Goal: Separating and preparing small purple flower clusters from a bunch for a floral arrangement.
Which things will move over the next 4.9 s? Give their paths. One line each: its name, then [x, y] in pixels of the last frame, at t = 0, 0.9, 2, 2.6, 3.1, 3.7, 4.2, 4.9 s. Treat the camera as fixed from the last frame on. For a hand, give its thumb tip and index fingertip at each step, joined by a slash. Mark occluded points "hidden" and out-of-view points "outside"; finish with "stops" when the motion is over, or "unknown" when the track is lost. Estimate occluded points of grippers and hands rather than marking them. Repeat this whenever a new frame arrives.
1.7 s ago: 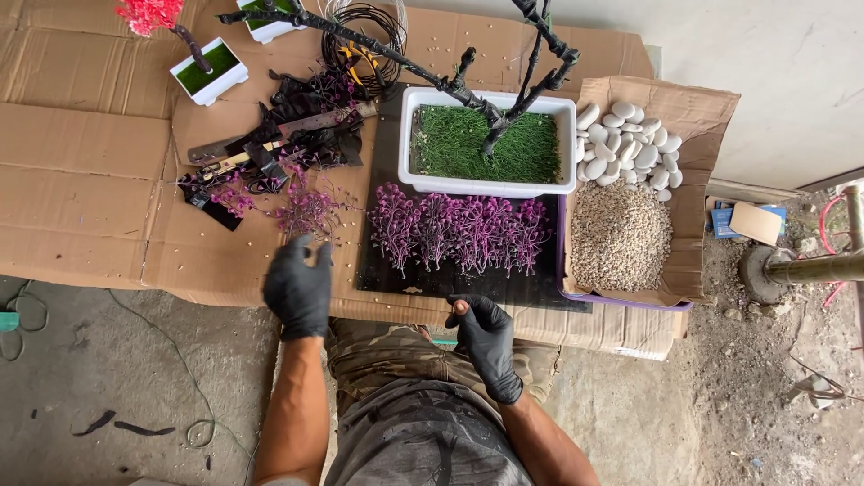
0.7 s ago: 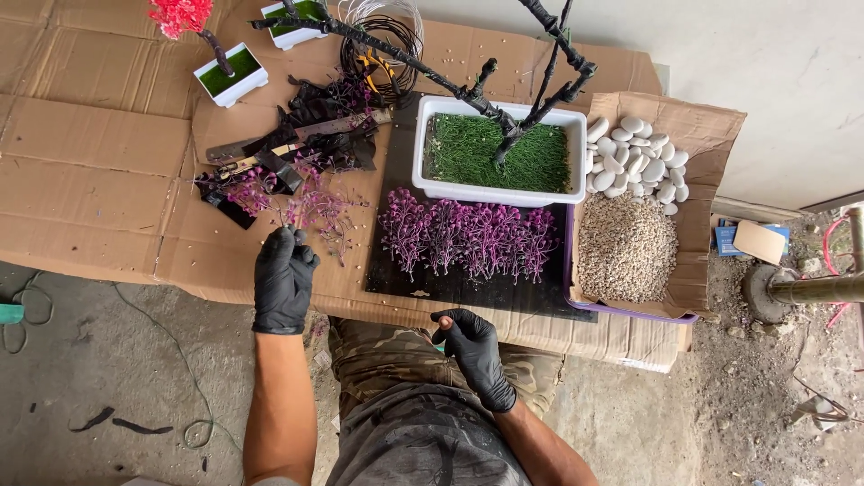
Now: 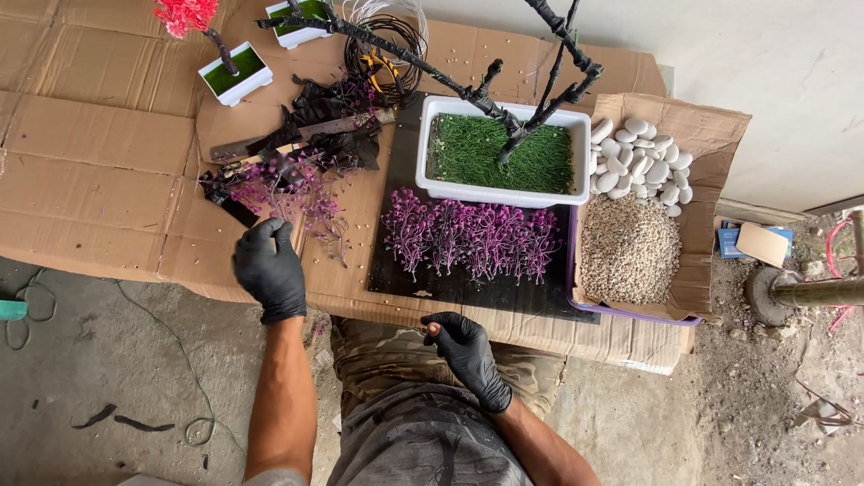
purple flower sprig with pale stem: hidden hidden [420, 256] [443, 255] [441, 247] hidden hidden hidden
left hand: [289, 222]/[278, 221] [290, 232]/[283, 221] [429, 289]/[428, 284] [427, 289]/[429, 283] [358, 275]/[357, 264] [341, 222]/[338, 201] [328, 182]/[329, 179] [392, 258]/[388, 260]
right hand: [428, 322]/[422, 322] [421, 321]/[414, 320] [424, 304]/[427, 302] [439, 291]/[439, 294] [432, 276]/[438, 278] [456, 292]/[449, 293] [452, 292]/[446, 293] [433, 317]/[438, 296]

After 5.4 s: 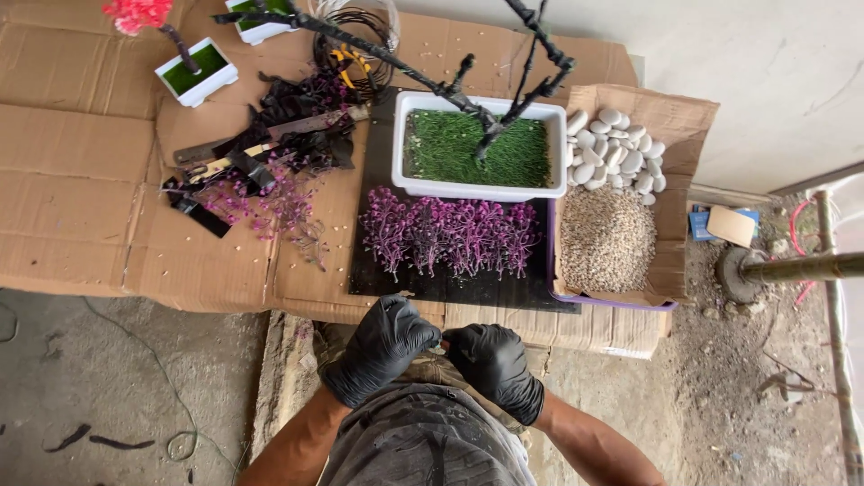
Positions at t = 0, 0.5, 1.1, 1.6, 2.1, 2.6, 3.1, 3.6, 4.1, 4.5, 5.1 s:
tangled bunch of purple flower sprigs: [285, 211] [285, 211] [285, 211] [285, 211] [285, 211] [260, 224] [287, 260] [303, 255] [313, 279] [309, 282] [308, 272]
small purple flower sprig: hidden [499, 285] [517, 255] hidden hidden hidden hidden hidden hidden hidden hidden
left hand: [432, 325]/[431, 331] [357, 303]/[353, 288] [303, 270]/[288, 262] [323, 255]/[314, 270] [316, 244]/[307, 253] [284, 268]/[289, 266] [334, 288]/[336, 287] [349, 288]/[348, 284] [297, 267]/[312, 256] [296, 264]/[296, 253] [303, 266]/[301, 252]
right hand: [440, 343]/[440, 335] [502, 309]/[496, 320] [520, 283]/[514, 295] [448, 323]/[439, 334] [439, 323]/[430, 331] [407, 330]/[400, 332] [348, 314]/[350, 316] [354, 302]/[356, 305] [354, 326]/[357, 331] [388, 316]/[391, 323] [386, 315]/[385, 318]

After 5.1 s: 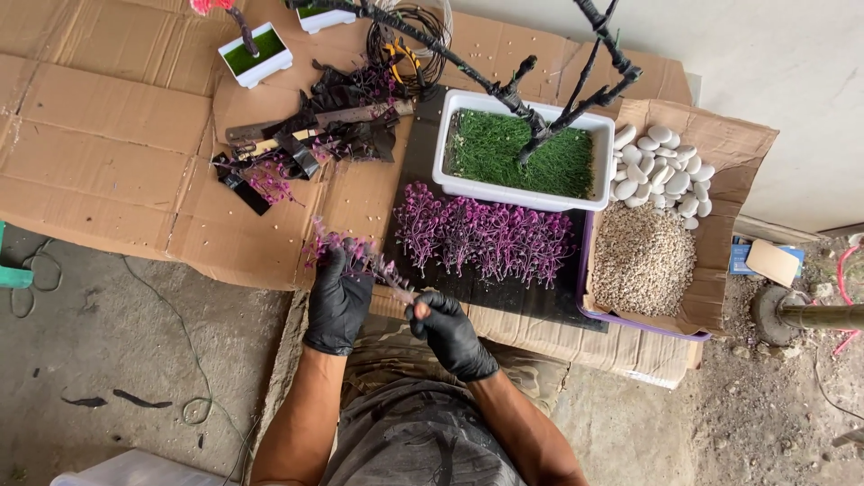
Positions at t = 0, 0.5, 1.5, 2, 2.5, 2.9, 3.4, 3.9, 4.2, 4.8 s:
tangled bunch of purple flower sprigs: [348, 252] [342, 276] [361, 270] [381, 285] [393, 281] [383, 284] [376, 284] [365, 285] [350, 274] [363, 276]
left hand: [340, 248]/[338, 235] [330, 253]/[351, 262] [368, 261]/[363, 258] [401, 288]/[403, 275] [412, 303]/[408, 279] [397, 304]/[384, 275] [402, 305]/[392, 293] [374, 283]/[370, 274] [367, 278]/[356, 270] [359, 279]/[361, 286]
right hand: [414, 305]/[413, 309] [410, 305]/[417, 309] [436, 269]/[441, 281] [436, 277]/[439, 270] [437, 287]/[435, 292] [446, 280]/[444, 286] [412, 288]/[414, 292] [391, 307]/[390, 306] [409, 307]/[405, 307] [432, 282]/[434, 286]

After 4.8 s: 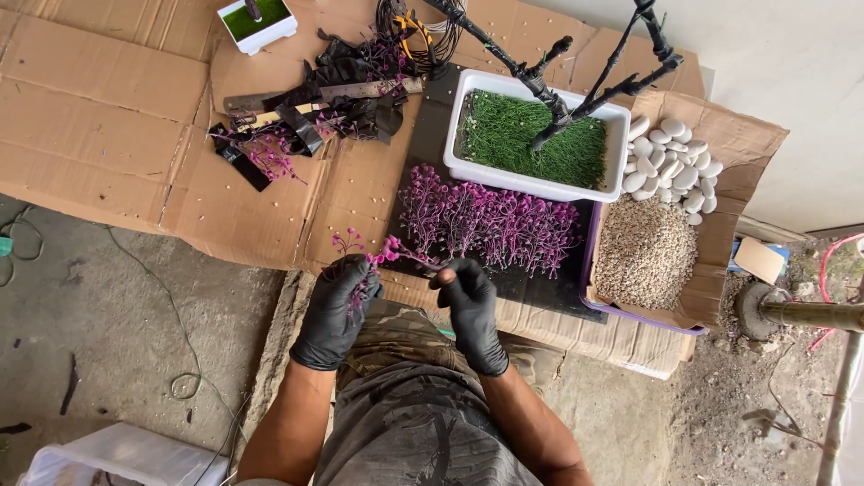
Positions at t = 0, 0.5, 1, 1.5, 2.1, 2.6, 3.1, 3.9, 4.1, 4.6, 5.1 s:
tangled bunch of purple flower sprigs: [370, 259] [371, 264] [379, 270] [382, 266] [397, 266] [403, 267] [402, 268] [393, 260] [395, 259] [377, 251] [343, 251]
small purple flower sprig: hidden hidden hidden hidden hidden hidden hidden hidden hidden [422, 264] [427, 232]
left hand: [364, 262]/[366, 269] [399, 269]/[389, 257] [384, 267]/[378, 260] [387, 265]/[380, 255] [382, 261]/[384, 253] [400, 270]/[399, 261] [400, 271]/[402, 262] [394, 277]/[395, 270] [402, 262]/[398, 258] [384, 253]/[386, 248] [352, 249]/[356, 240]
right hand: [441, 268]/[442, 272] [417, 285]/[433, 256] [442, 283]/[447, 266] [437, 282]/[449, 269] [455, 281]/[469, 272] [458, 279]/[472, 272] [443, 281]/[453, 272] [459, 270]/[465, 260] [428, 282]/[443, 266] [435, 298]/[431, 290] [437, 268]/[431, 274]

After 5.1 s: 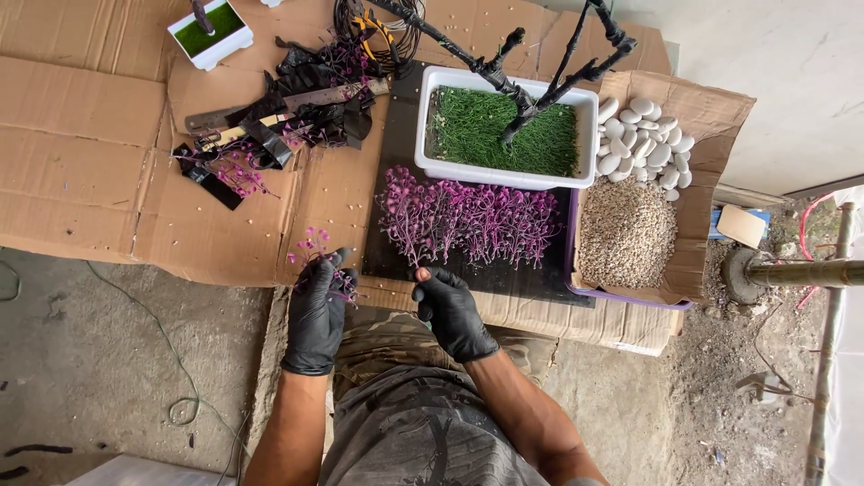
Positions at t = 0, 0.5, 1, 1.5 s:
tangled bunch of purple flower sprigs: [323, 262] [320, 268] [335, 269] [356, 271]
small purple flower sprig: [405, 235] [401, 213] [400, 220] [400, 220]
left hand: [331, 259]/[335, 250] [327, 266]/[332, 262] [348, 265]/[344, 260] [382, 261]/[372, 253]
right hand: [419, 269]/[414, 276] [403, 236]/[393, 241] [382, 271]/[381, 272] [382, 303]/[381, 297]

